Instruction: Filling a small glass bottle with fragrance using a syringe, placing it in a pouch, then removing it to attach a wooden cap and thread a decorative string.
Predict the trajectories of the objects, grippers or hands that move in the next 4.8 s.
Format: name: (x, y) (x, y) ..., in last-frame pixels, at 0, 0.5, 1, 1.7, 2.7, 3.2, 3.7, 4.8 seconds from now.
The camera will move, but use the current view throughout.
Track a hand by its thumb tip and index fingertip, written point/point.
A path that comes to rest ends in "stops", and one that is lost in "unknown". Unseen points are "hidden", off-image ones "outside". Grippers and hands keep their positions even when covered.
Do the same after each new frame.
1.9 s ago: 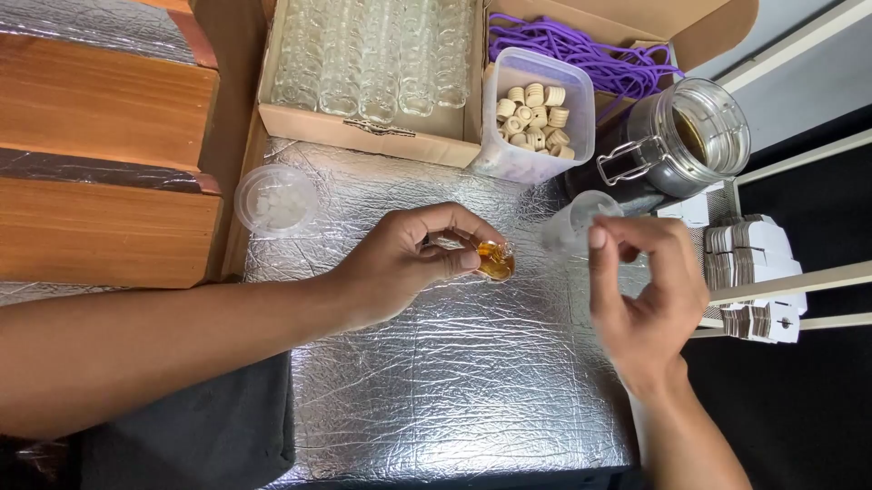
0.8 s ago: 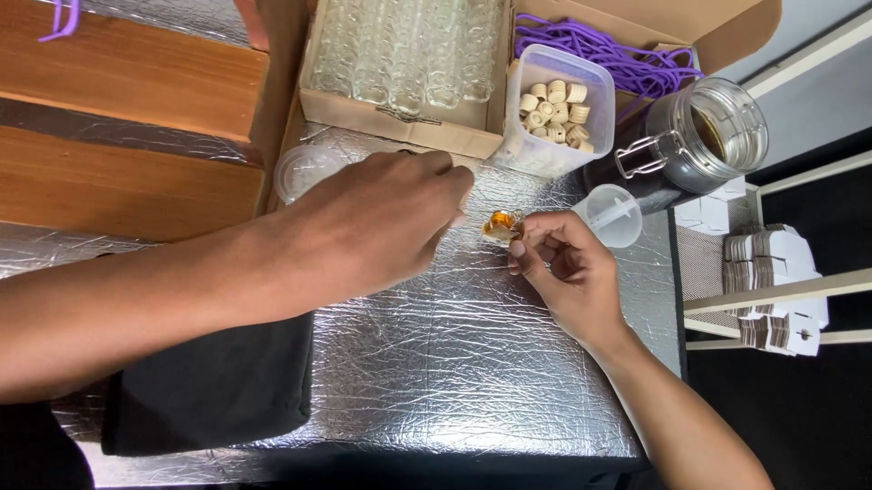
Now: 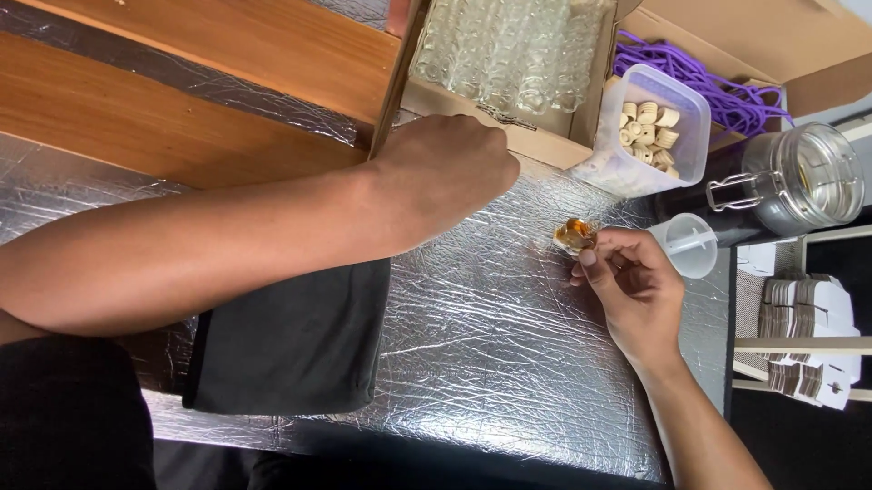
small glass bottle of amber fragrance: (575, 237) (573, 236) (573, 238) (572, 239) (556, 268) (560, 262) (555, 261) (565, 241)
left hand: (433, 170)/(446, 186) (453, 170)/(474, 164) (468, 154)/(483, 169) (467, 149)/(486, 164) (569, 238)/(583, 237) (572, 232)/(564, 228) (576, 231)/(597, 226) (569, 250)/(582, 216)
right hand: (587, 254)/(592, 239) (586, 260)/(593, 241) (586, 264)/(594, 243) (582, 265)/(591, 244) (570, 285)/(573, 264) (579, 281)/(576, 262) (575, 282)/(572, 261) (574, 269)/(570, 247)

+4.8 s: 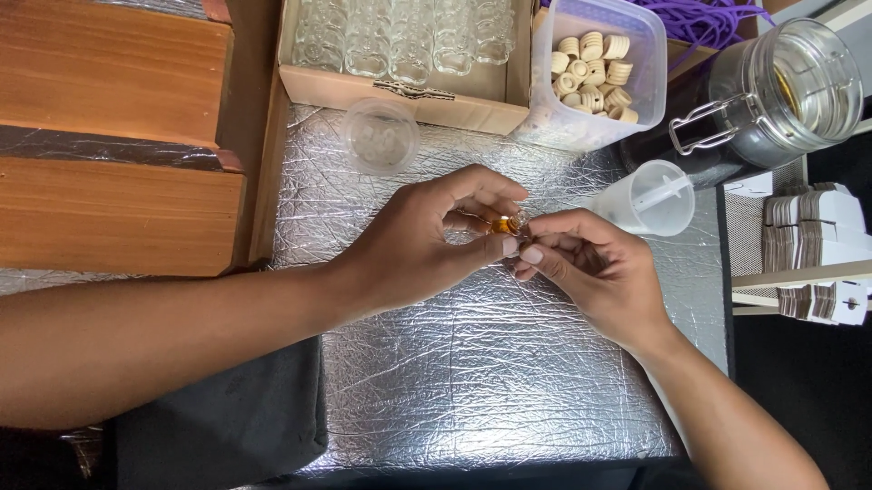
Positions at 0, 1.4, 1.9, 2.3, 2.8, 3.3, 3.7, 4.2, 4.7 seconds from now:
small glass bottle of amber fragrance: (510, 229) (528, 249) (524, 244) (527, 248) (517, 233) (515, 233) (522, 246) (520, 255) (524, 257)
tiny clear plastic stopper: (522, 222) (545, 226) (535, 220) (539, 218) (523, 207) (520, 208) (539, 227) stops
left hand: (509, 245)/(521, 199) (518, 256)/(531, 223) (511, 252)/(516, 202) (520, 258)/(508, 216) (510, 246)/(501, 215) (511, 241)/(500, 217) (514, 255)/(509, 231) (515, 268)/(508, 236) (520, 268)/(507, 241)
right hand: (529, 257)/(520, 232) (568, 224)/(571, 207) (512, 272)/(542, 206) (518, 264)/(553, 203) (507, 265)/(537, 196) (436, 414)/(420, 407) (561, 249)/(562, 231) (549, 252)/(566, 220) (555, 247)/(571, 220)

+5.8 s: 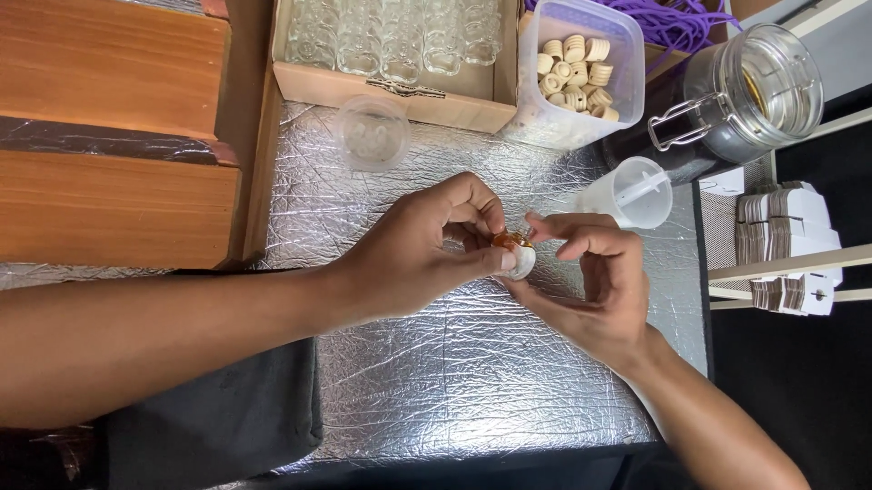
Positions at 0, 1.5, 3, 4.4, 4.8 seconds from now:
small glass bottle of amber fragrance: (514, 255) (522, 270) (528, 274) (513, 245) (528, 237)
dark gray cloth pouch with yellow lining: (213, 404) (213, 404) (213, 404) (274, 374) (467, 317)
tiny clear plastic stopper: (527, 230) (537, 249) (544, 244) hidden hidden
left hand: (512, 264)/(499, 237) (514, 280)/(503, 252) (508, 242)/(502, 220) (283, 451)/(320, 392) (468, 370)/(511, 338)
right hand: (515, 286)/(568, 249) (510, 287)/(552, 240) (516, 289)/(559, 236) (506, 271)/(538, 212) (517, 252)/(565, 203)

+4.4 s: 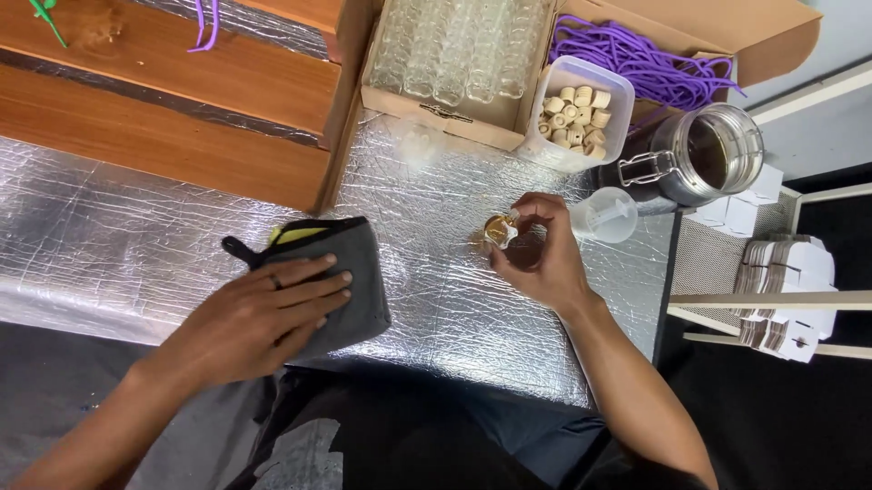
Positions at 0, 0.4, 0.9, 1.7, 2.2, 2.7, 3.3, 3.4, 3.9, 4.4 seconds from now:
small glass bottle of amber fragrance: (500, 231) (511, 227) (497, 236) (475, 248) (486, 229) (492, 224) (495, 221) (497, 222) (495, 223) (489, 231)
dark gray cloth pouch with yellow lining: (323, 283) (459, 278) (485, 244) (477, 244) stops
left hand: (322, 324)/(349, 295) (448, 309)/(483, 296) (467, 221)/(477, 198) (467, 218)/(478, 193) (467, 206)/(476, 210) (467, 211)/(468, 213) (470, 225)/(472, 217) (470, 221)/(472, 221) (466, 223)/(473, 220) (466, 219)/(465, 227)
right hand: (492, 250)/(521, 211) (502, 237)/(541, 208) (489, 250)/(515, 209) (478, 258)/(479, 221) (482, 253)/(502, 213) (492, 235)/(500, 202) (496, 237)/(507, 199) (500, 236)/(509, 198) (495, 237)/(506, 199) (491, 243)/(496, 209)

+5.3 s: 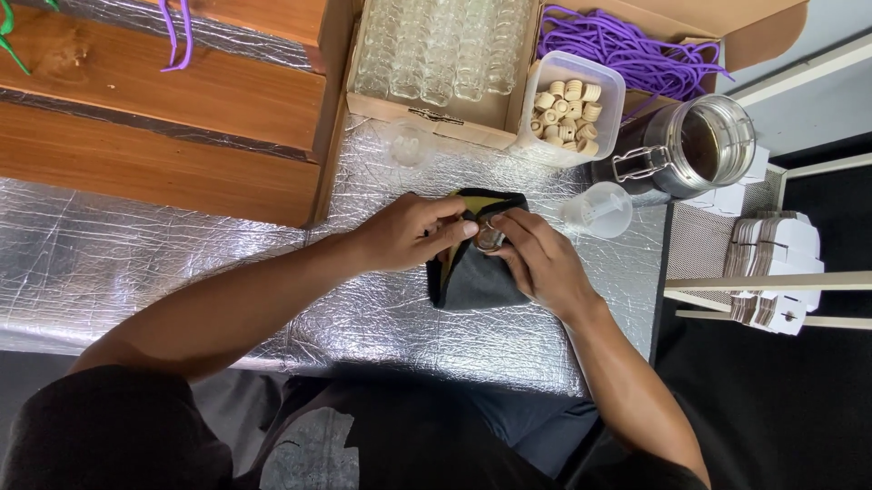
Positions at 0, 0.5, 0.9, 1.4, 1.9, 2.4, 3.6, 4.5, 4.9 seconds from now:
left hand: (464, 226)/(461, 233) (454, 230)/(467, 233) (454, 217)/(470, 219) (467, 221)/(470, 217) (466, 227)/(469, 221) (467, 234)/(472, 226) (460, 225)/(476, 225) (468, 228)/(470, 230) (459, 216)/(465, 227)

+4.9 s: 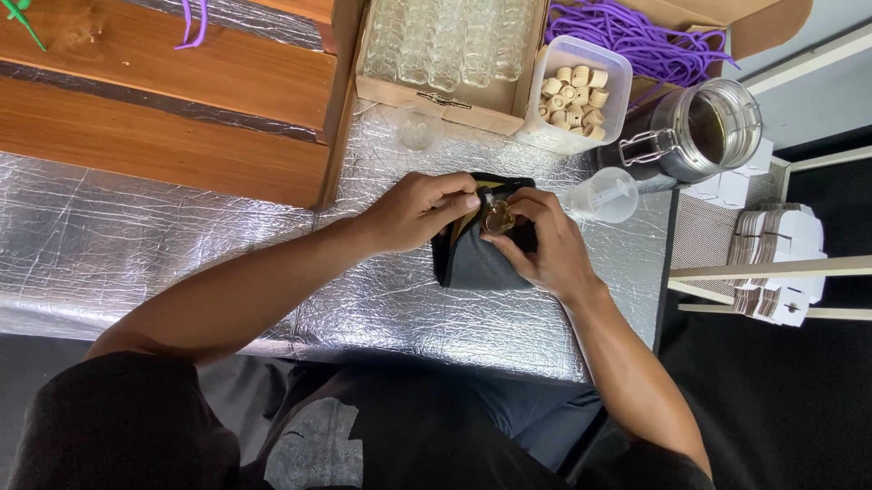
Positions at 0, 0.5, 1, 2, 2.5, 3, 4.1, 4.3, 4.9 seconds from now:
left hand: (468, 197)/(473, 209) (483, 234)/(487, 215) (481, 226)/(481, 211) (493, 243)/(494, 223) (490, 240)/(502, 211) (488, 225)/(498, 206) (492, 222)/(498, 221) (491, 238)/(498, 212) (487, 225)/(502, 208)
right hand: (488, 231)/(510, 205) (486, 240)/(509, 225) (487, 240)/(510, 205) (482, 237)/(505, 212) (491, 233)/(511, 204) (488, 237)/(513, 194) (478, 241)/(483, 197) (481, 240)/(488, 197) (482, 240)/(490, 198)

